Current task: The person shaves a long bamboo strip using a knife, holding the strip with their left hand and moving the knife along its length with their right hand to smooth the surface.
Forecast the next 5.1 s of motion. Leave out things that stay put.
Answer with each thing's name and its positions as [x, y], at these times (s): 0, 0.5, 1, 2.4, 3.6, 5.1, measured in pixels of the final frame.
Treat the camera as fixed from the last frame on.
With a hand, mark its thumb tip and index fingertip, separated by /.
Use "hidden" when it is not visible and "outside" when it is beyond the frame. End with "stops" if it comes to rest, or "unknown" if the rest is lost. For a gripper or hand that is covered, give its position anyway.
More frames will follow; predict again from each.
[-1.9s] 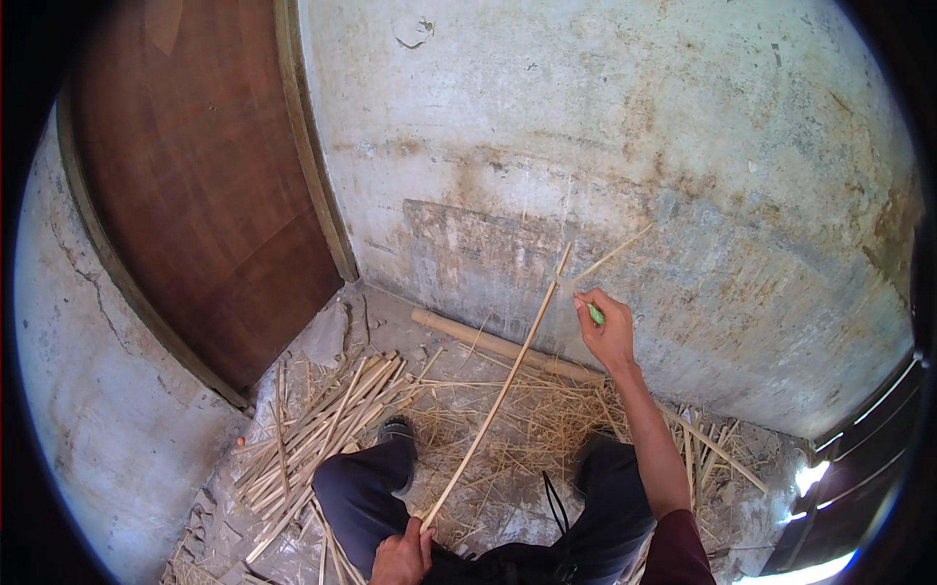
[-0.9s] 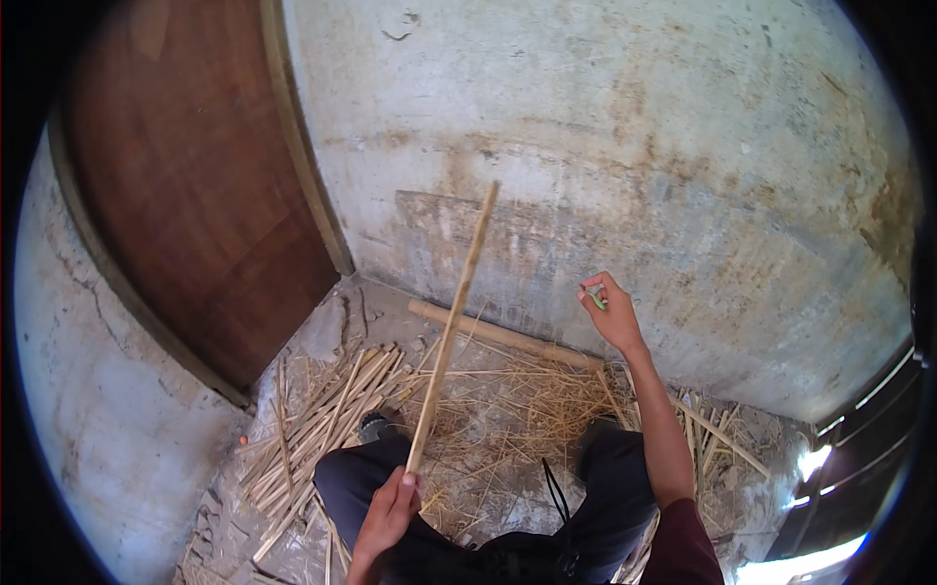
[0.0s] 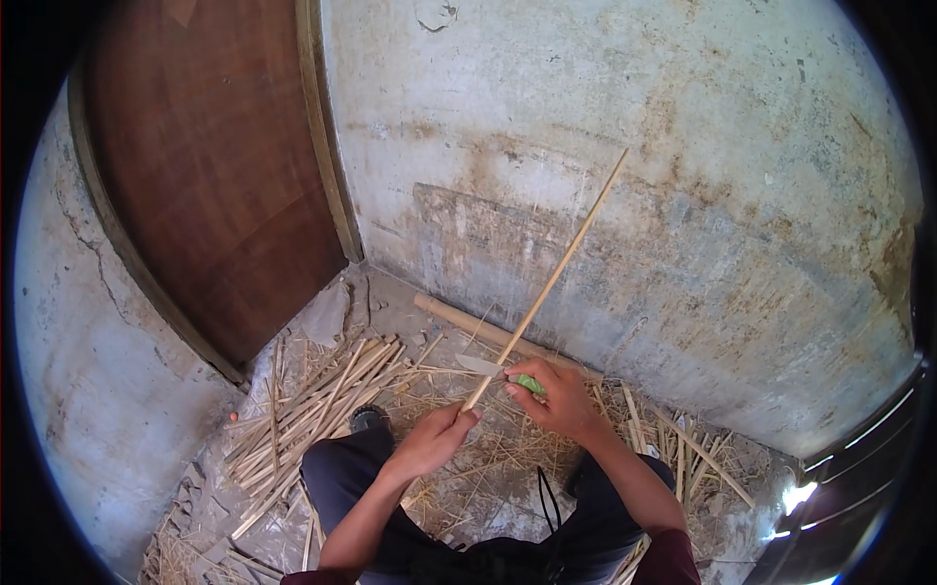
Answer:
long bamboo strip: [539, 301] [532, 321] [518, 334] [499, 346] [497, 356] [495, 370]
green-handled knife: [505, 374] [512, 360] [495, 372] [490, 371] [531, 342] [527, 356]
left hand: [478, 414]/[468, 432] [488, 383]/[477, 391] [489, 403]/[475, 407] [458, 403]/[466, 416] [434, 433]/[440, 441] [436, 435]/[434, 434]
right hand: [509, 390]/[514, 374] [515, 369]/[517, 356] [500, 381]/[503, 369] [486, 377]/[488, 373] [530, 345]/[532, 343] [536, 364]/[534, 354]

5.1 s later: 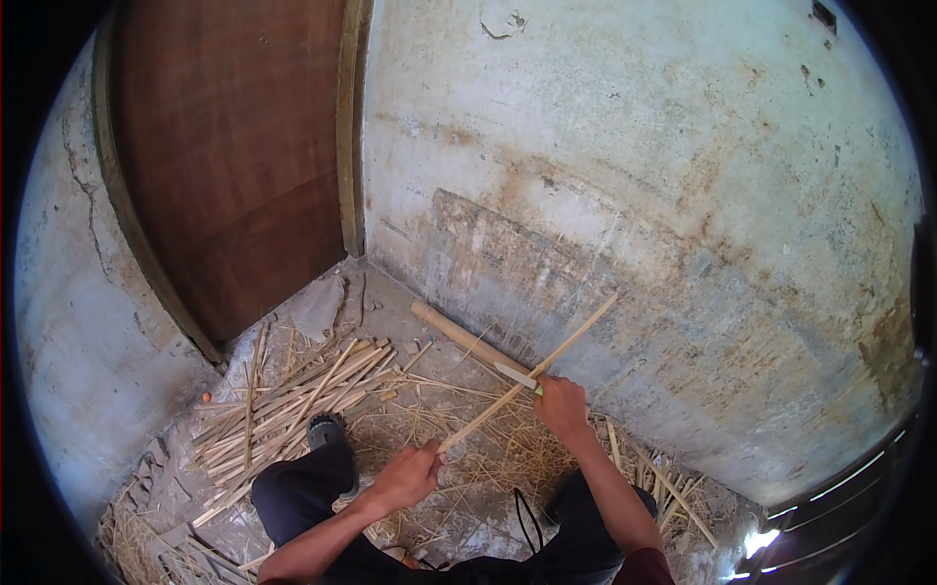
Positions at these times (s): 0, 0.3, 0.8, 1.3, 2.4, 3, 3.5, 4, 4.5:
long bamboo strip: [505, 398] [524, 396] [548, 412] [538, 375] [551, 354] [551, 370] [542, 383] [527, 409] [523, 413]
green-handled knife: [533, 385] [559, 370] [617, 350] [542, 390] [525, 405] [565, 364] [558, 369] [587, 355] [596, 365]
left hand: [438, 457]/[434, 456] [454, 470]/[444, 462] [453, 507]/[447, 501] [455, 480]/[443, 480] [480, 459]/[477, 461] [461, 486]/[457, 487] [461, 494]/[455, 490] [436, 525]/[429, 524] [429, 520]/[419, 517]
right hand: [542, 394]/[540, 383] [568, 382]/[566, 372] [616, 357]/[613, 350] [547, 393]/[542, 381] [532, 401]/[532, 397] [569, 372]/[568, 365] [566, 370]/[564, 367] [594, 358]/[593, 352] [588, 364]/[586, 362]

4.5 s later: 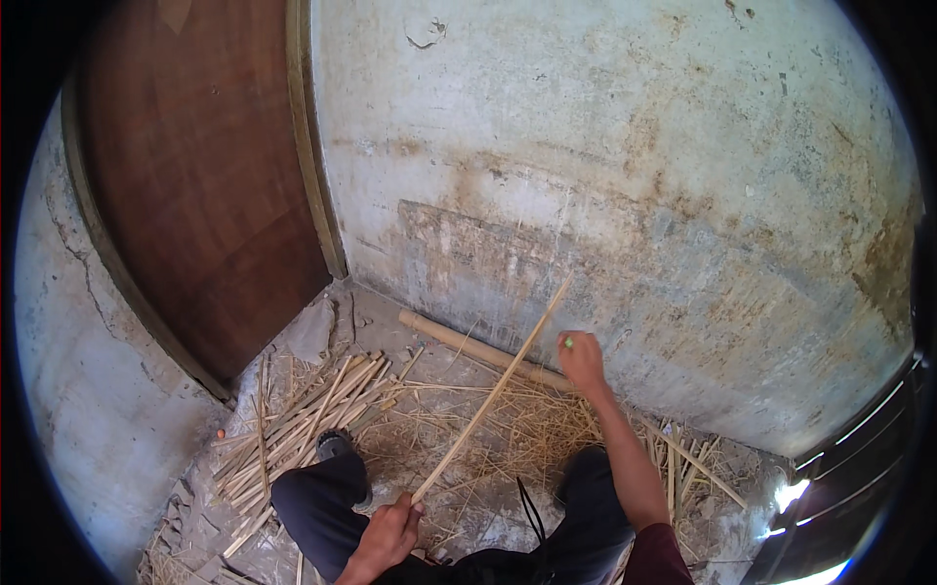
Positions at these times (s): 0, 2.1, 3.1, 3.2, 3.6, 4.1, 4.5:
long bamboo strip: [492, 398] [502, 381] [491, 368] [487, 358] [492, 330] [497, 325] [493, 348]
green-handled knife: [565, 341] [550, 336] [500, 384] [482, 400] [467, 423] [471, 420] [510, 362]
left hand: [417, 512]/[409, 511] [434, 501]/[424, 505] [422, 483]/[419, 499] [423, 472]/[423, 491] [435, 448]/[433, 474] [438, 445]/[435, 473] [431, 472]/[428, 498]
right hand: [557, 341]/[555, 340] [549, 341]/[545, 337] [505, 386]/[501, 379] [491, 401]/[486, 396] [473, 423]/[472, 413] [474, 420]/[477, 404] [519, 360]/[518, 359]

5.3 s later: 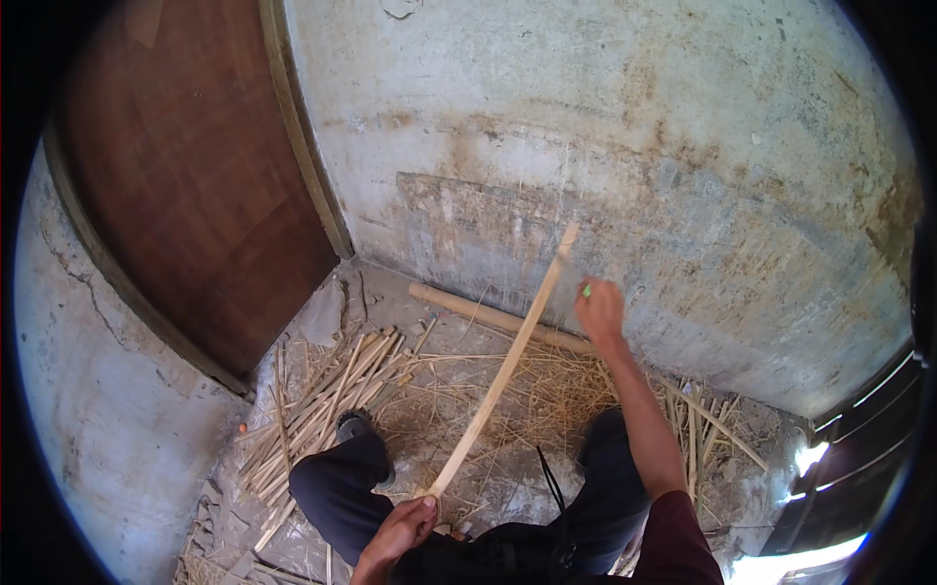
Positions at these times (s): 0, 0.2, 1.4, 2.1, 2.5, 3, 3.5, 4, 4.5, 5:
long bamboo strip: [507, 367] [494, 338] [505, 291] [493, 297] [507, 339] [497, 365] [504, 371] [531, 395] [463, 356] [442, 310]
green-handled knife: [583, 285] [521, 335] [491, 374] [505, 348] [559, 294] [558, 299] [559, 300] [625, 280] [576, 320] [560, 332]
left hand: [433, 498]/[429, 521] [433, 469]/[430, 494] [469, 420]/[463, 434] [457, 431]/[451, 444] [455, 471]/[449, 479] [443, 492]/[438, 497] [449, 497]/[442, 503] [443, 518]/[439, 508] [410, 478]/[403, 488] [411, 454]/[413, 462]
right hand: [582, 293]/[578, 283] [530, 338]/[524, 332] [499, 371]/[498, 361] [511, 344]/[514, 340] [557, 302]/[553, 296] [562, 304]/[561, 297] [558, 306]/[553, 297] [615, 286]/[617, 285] [581, 339]/[583, 343] [563, 348]/[568, 346]

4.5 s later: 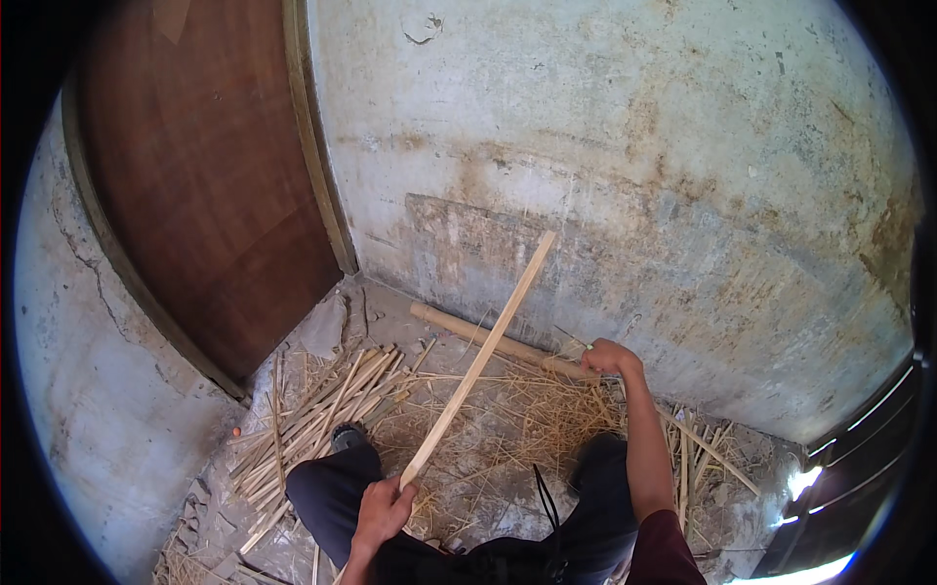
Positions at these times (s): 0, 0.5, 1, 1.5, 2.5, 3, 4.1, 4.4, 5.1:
long bamboo strip: [474, 371] [457, 326] [483, 310] [499, 310] [513, 320] [510, 304] [511, 332] [502, 335] [507, 345]
green-handled knife: [584, 345] [568, 356] [509, 380] [483, 411] [495, 391] [483, 402] [559, 324] [516, 354] [525, 344]
left hand: [413, 485]/[404, 495] [416, 462]/[417, 470] [449, 431]/[450, 441] [466, 432]/[458, 431] [467, 435]/[454, 437] [469, 424]/[457, 421] [472, 429]/[461, 430] [461, 438]/[449, 440] [462, 450]/[451, 450]
right hand: [587, 363]/[590, 368] [569, 371]/[575, 370] [509, 385]/[506, 380] [483, 415]/[485, 408] [500, 393]/[497, 390] [492, 404]/[494, 396] [557, 329]/[558, 327] [521, 357]/[522, 354] [527, 349]/[528, 348]

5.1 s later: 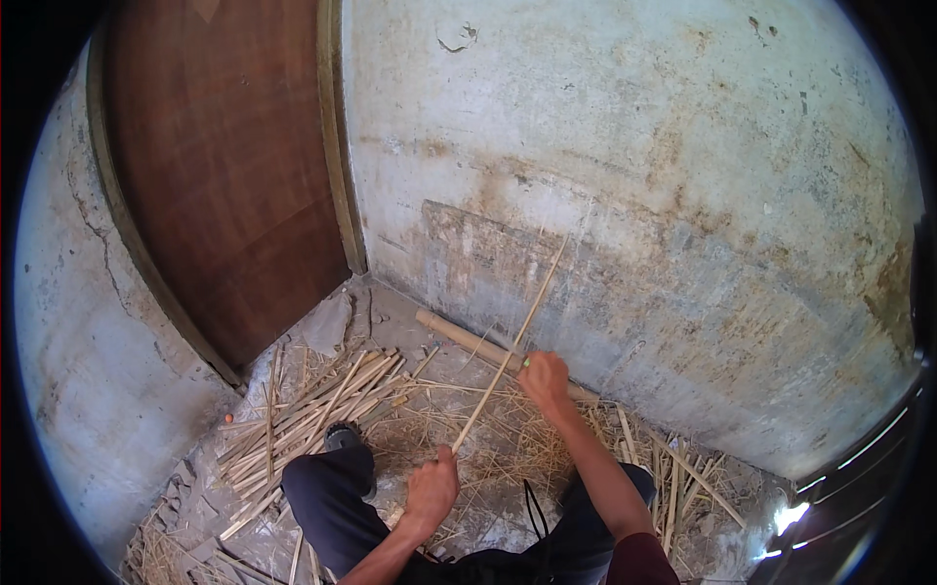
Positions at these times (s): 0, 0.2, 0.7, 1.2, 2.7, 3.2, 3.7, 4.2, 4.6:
long bamboo strip: [505, 361] [515, 377] [496, 384] [501, 393] [404, 443] [355, 364] [469, 272] [481, 270] [486, 250]
green-handled knife: [523, 361] [561, 345] [547, 348] [545, 350] [537, 367] [501, 393] [514, 355] [494, 357] [490, 358]
left hand: [453, 461]/[442, 460] [450, 481]/[439, 478] [426, 496]/[414, 493] [422, 505]/[412, 496] [396, 457]/[380, 455] [406, 389]/[397, 383] [442, 369]/[421, 334] [489, 429]/[487, 412] [465, 410]/[461, 414]
right hand: [524, 366]/[525, 365] [559, 349]/[560, 349] [548, 352]/[549, 349] [545, 356]/[546, 352] [531, 376]/[524, 365] [488, 409]/[492, 410] [497, 358]/[496, 364] [475, 352]/[481, 363] [480, 358]/[478, 343]

